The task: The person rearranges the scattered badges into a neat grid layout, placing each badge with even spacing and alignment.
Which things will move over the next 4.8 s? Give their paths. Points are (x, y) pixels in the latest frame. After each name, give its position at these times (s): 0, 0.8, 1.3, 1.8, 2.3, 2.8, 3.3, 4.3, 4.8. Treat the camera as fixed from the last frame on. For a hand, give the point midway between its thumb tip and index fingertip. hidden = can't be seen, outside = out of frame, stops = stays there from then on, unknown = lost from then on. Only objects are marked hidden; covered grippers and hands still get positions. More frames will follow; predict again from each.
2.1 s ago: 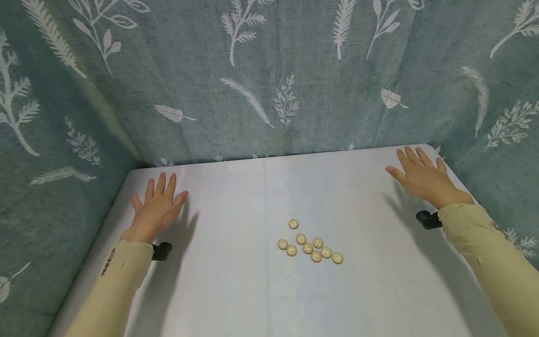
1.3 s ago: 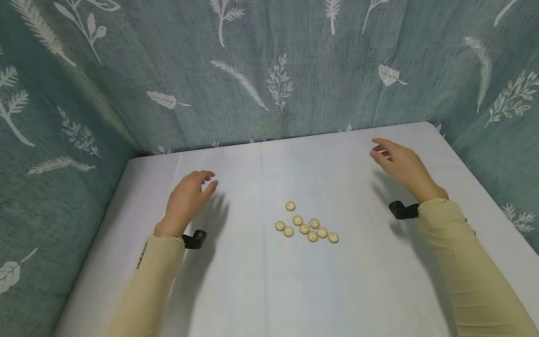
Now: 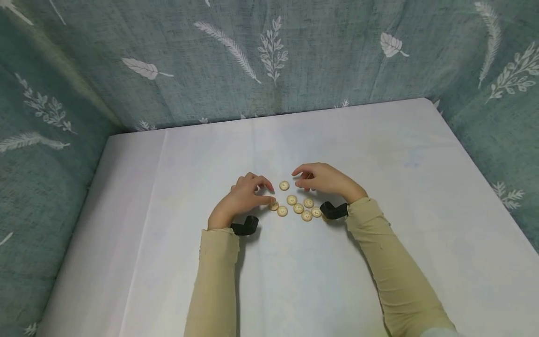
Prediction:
round cream button badge: (284, 185) (283, 187) (285, 188) (285, 189) (287, 184) (288, 180) (290, 173) (295, 160) (289, 156)
right hand: (287, 180) (275, 186) (276, 187) (278, 186) (280, 183) (282, 176) (284, 170) (289, 157) (284, 153)

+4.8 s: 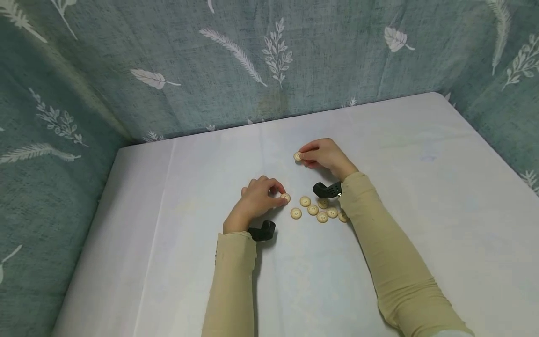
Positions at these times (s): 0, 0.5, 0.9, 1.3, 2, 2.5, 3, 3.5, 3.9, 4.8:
right hand: (292, 154) (289, 157) (288, 158) (287, 159) (287, 159) (288, 156) (290, 151) (290, 155) (290, 167) (295, 193)

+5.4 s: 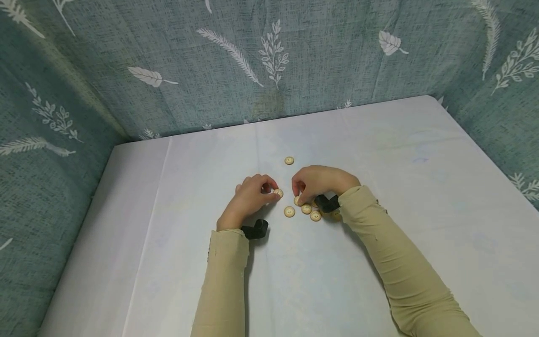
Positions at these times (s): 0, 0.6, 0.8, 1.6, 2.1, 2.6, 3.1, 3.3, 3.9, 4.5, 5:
round cream button badge: (298, 199) (298, 199) (297, 196) (296, 193) (297, 189) (303, 183) (310, 178) (311, 177) (312, 168) (311, 161) (310, 159)
right hand: (292, 199) (293, 198) (291, 196) (289, 194) (290, 189) (296, 183) (303, 178) (303, 178) (305, 168) (303, 161) (304, 159)

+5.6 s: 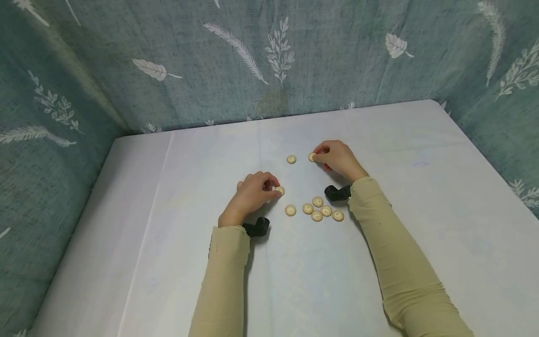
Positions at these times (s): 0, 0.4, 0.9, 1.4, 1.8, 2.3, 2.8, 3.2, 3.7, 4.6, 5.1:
right hand: (304, 157) (306, 156) (306, 156) (306, 155) (306, 155) (307, 155) (307, 155) (308, 152) (312, 151) (324, 156) (320, 164)

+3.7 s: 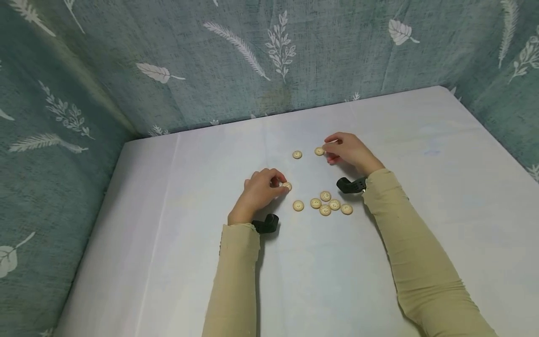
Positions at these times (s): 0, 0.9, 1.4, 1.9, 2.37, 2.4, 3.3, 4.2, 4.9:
right hand: (316, 145) (329, 150) (324, 158) (318, 181) (313, 193) (313, 194) (316, 198) (315, 197) (312, 193)

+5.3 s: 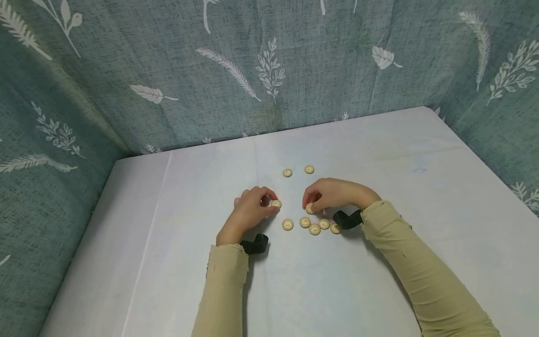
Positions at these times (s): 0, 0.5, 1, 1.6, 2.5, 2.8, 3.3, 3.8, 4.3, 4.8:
round cream button badge: (310, 208) (309, 208) (309, 206) (311, 202) (312, 201) (313, 200) (313, 199) (317, 193) (319, 189) (322, 184)
right hand: (301, 209) (301, 207) (301, 205) (302, 202) (304, 200) (305, 200) (305, 198) (308, 194) (311, 188) (314, 185)

